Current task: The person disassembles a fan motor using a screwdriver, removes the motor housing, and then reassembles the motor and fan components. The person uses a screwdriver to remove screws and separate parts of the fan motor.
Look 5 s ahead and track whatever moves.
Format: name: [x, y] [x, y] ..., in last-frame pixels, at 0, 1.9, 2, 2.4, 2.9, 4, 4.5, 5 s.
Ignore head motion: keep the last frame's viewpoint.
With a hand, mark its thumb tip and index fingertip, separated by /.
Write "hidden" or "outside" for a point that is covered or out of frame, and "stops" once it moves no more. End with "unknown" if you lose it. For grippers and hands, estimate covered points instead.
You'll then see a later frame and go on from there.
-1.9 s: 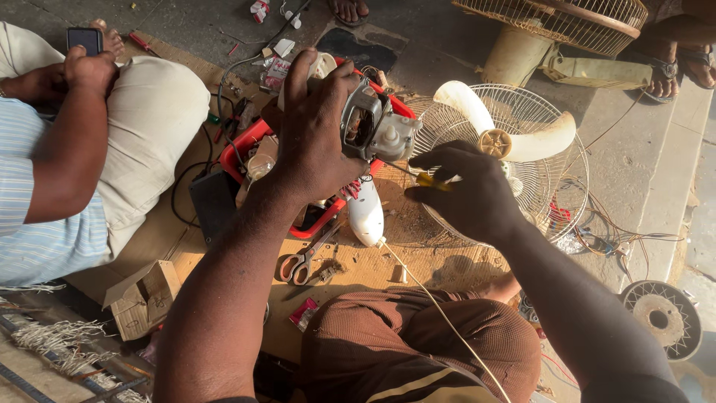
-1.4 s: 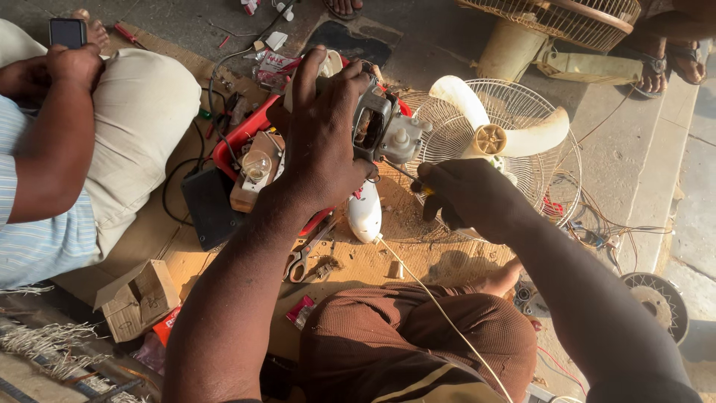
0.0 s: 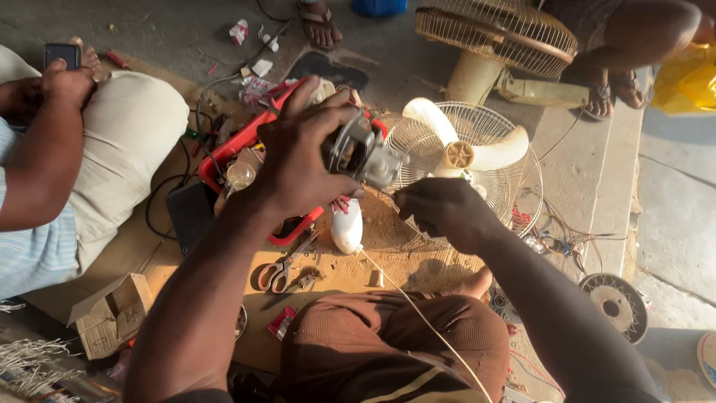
fan motor assembly with white stand: [356, 148] hidden [372, 160] [376, 169] [378, 154] [388, 165] stops
yellow-handled screwdriver: [398, 201] [398, 206] [407, 221] [405, 225] [402, 210] [467, 136] stops
right hand: [410, 200]/[402, 203] [413, 214]/[405, 219] [419, 229]/[408, 222] [408, 244]/[406, 223] [419, 220]/[410, 223] [448, 148]/[445, 137] stops

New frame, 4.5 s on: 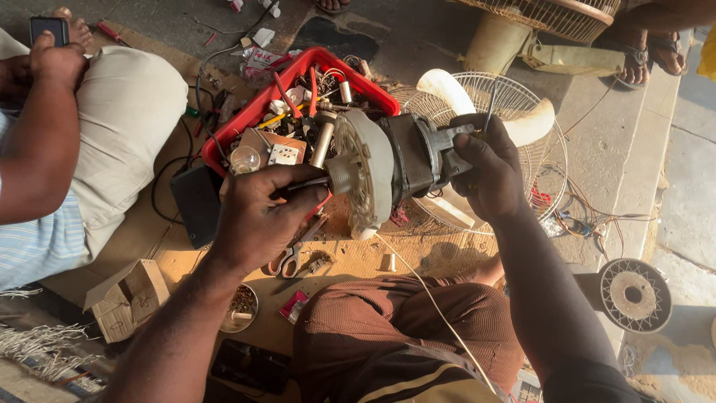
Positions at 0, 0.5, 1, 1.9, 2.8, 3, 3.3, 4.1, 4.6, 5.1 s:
fan motor assembly with white stand: [403, 157] [404, 152] [399, 153] [401, 157] [391, 167] [389, 168] [385, 172] [401, 167] [400, 166] [386, 163]
yellow-handled screwdriver: [488, 121] [489, 120] [486, 120] [484, 123] [474, 131] [474, 133] [469, 133] [482, 127] [482, 128] [472, 128]
left hand: [324, 187]/[325, 178] [306, 180]/[307, 168] [294, 156]/[295, 196] [321, 179]/[324, 172] [308, 176]/[310, 179] [313, 191]/[320, 184] [302, 181]/[295, 208] [321, 190]/[324, 188] [322, 192]/[324, 186] [306, 175]/[307, 177]
right hand: [464, 138]/[459, 126] [463, 136]/[458, 125] [461, 137]/[457, 128] [460, 141]/[454, 130] [450, 152]/[445, 142] [451, 151]/[444, 140] [449, 154]/[443, 143] [462, 151]/[453, 134] [461, 151]/[453, 135] [454, 147]/[446, 138]

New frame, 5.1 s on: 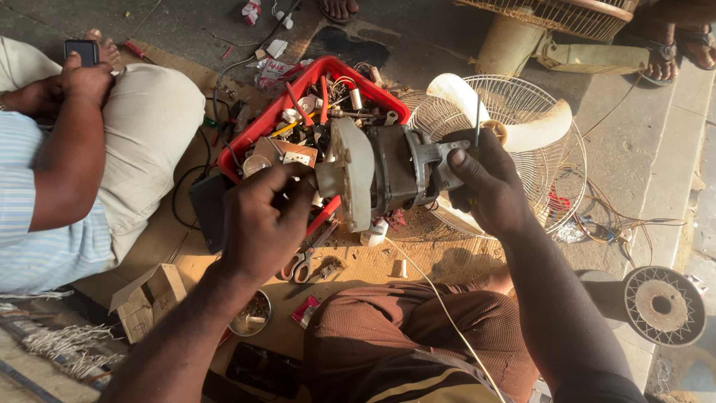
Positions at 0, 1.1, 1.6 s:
fan motor assembly with white stand: [388, 168] [368, 170] [343, 171]
yellow-handled screwdriver: [477, 130] [446, 144] [446, 183]
left hand: [308, 183]/[309, 185] [393, 153]/[342, 97] [345, 165]/[316, 94]
right hand: [458, 150]/[450, 140] [456, 159]/[431, 149] [454, 195]/[445, 177]

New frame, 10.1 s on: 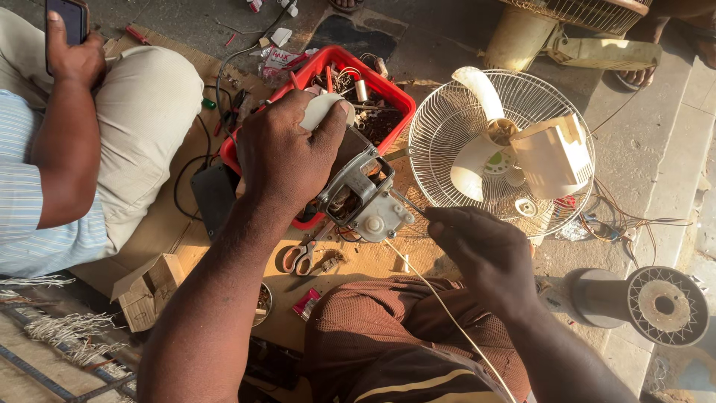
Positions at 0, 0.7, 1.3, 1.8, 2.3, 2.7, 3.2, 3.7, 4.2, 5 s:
fan motor assembly with white stand: [352, 179] [374, 170] [376, 169] [377, 168] [384, 189] [319, 194] [345, 209] [340, 195] [348, 200] [340, 209]
yellow-handled screwdriver: [425, 215] [423, 184] [425, 181] [436, 190] [432, 211] [420, 231] [411, 246] stops
left hand: [342, 108]/[325, 107] [381, 95]/[330, 59] unknown
right hand: [436, 230]/[430, 213] [432, 209]/[430, 187] [438, 190]/[433, 173] [431, 201]/[432, 181] [450, 209]/[441, 212] [442, 242]/[440, 241] [408, 166]/[401, 137] [412, 175]/[408, 166] [419, 157]/[433, 186] [434, 156]/[427, 155]

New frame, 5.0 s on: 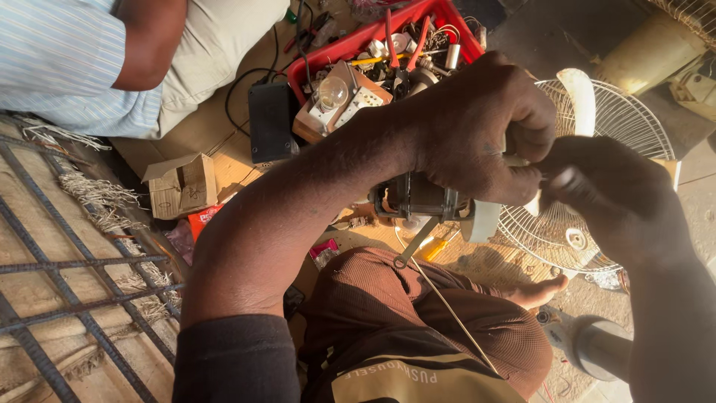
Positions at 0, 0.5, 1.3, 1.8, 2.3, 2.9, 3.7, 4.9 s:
fan motor assembly with white stand: [431, 193] [426, 195] [426, 199] [433, 197] [434, 190] [473, 150] [538, 163] [402, 204]
left hand: [527, 182]/[518, 165] [529, 181]/[517, 160] [523, 185]/[520, 166] [521, 184]/[519, 166] [537, 180]/[529, 160] [607, 65]/[553, 67] [437, 155]/[430, 133] [385, 175]/[383, 176]
right hand: [559, 177]/[545, 171] [544, 180]/[532, 177] [533, 175]/[520, 195] [527, 195]/[527, 172] [541, 166]/[556, 139] [428, 231]/[453, 178] [490, 269]/[513, 196] [415, 231]/[405, 231]

